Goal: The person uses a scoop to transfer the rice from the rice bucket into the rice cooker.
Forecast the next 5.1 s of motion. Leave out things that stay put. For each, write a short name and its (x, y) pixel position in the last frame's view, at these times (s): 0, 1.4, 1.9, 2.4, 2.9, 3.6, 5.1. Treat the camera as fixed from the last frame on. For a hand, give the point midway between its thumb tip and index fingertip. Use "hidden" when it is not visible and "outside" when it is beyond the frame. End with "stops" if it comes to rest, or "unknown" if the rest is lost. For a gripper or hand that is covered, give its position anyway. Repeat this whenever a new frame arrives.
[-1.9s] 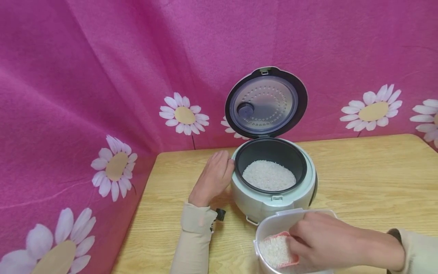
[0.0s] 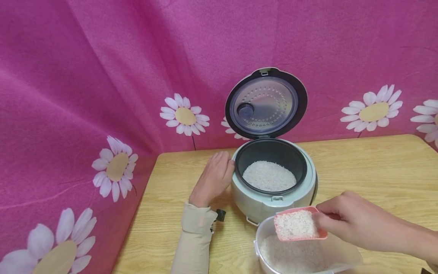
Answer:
pink plastic scoop: (300, 225) (288, 151) (286, 147) (285, 143) (285, 139) (286, 139) (291, 204)
right hand: (313, 221) (304, 157) (303, 152) (301, 149) (300, 148) (303, 149) (312, 210)

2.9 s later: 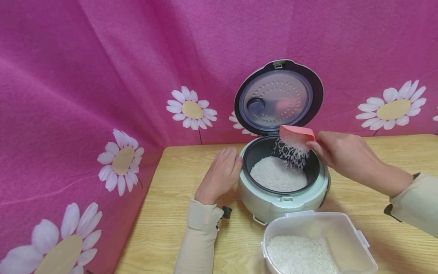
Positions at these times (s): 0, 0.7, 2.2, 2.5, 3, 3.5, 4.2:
pink plastic scoop: (297, 137) (299, 137) (303, 207) (308, 230) (312, 242) (314, 242) (312, 248)
right hand: (313, 147) (317, 148) (327, 214) (324, 231) (322, 241) (326, 238) (319, 243)

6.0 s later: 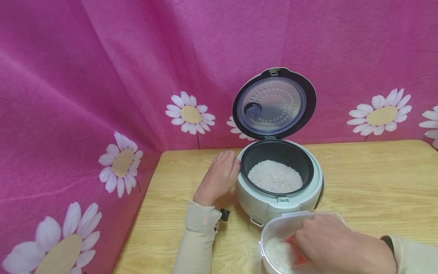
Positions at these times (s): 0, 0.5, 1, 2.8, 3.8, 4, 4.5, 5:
pink plastic scoop: (296, 250) (293, 251) (291, 253) (282, 250) (287, 243) (292, 241) (303, 233) (306, 213)
right hand: (300, 254) (296, 259) (293, 259) (292, 243) (299, 238) (303, 237) (317, 229) (326, 214)

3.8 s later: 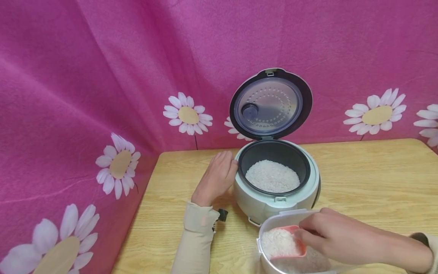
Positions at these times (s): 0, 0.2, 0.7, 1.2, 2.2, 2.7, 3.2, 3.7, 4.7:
pink plastic scoop: (284, 242) (289, 240) (300, 232) (303, 212) (285, 163) (277, 159) (274, 156) (274, 157) (287, 171)
right hand: (296, 237) (300, 236) (314, 228) (322, 213) (301, 168) (292, 164) (289, 162) (290, 166) (310, 179)

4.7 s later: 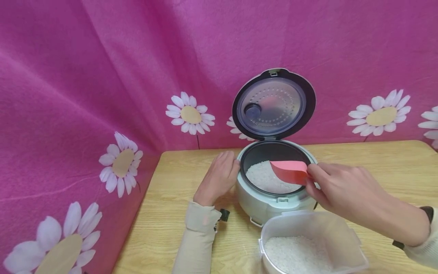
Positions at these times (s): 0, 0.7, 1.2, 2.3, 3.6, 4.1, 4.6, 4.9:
pink plastic scoop: (290, 172) (298, 195) (305, 211) (310, 239) hidden hidden (301, 253) (297, 252)
right hand: (313, 180) (320, 201) (323, 216) (317, 240) (304, 244) (312, 246) (305, 248) (303, 253)

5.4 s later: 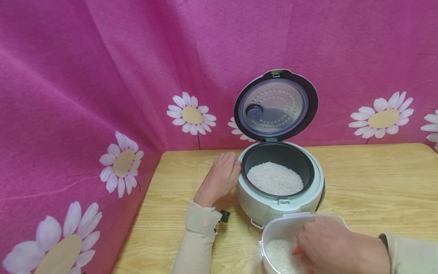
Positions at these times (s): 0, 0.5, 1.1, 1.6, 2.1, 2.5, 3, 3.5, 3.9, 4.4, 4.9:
pink plastic scoop: (298, 253) (296, 255) (292, 259) (286, 258) (285, 258) (284, 257) (284, 256) (286, 254) (289, 250) (297, 243) (302, 229)
right hand: (303, 255) (300, 254) (297, 254) (292, 251) (292, 251) (292, 251) (295, 249) (301, 246) (306, 242) (313, 236) (319, 223)

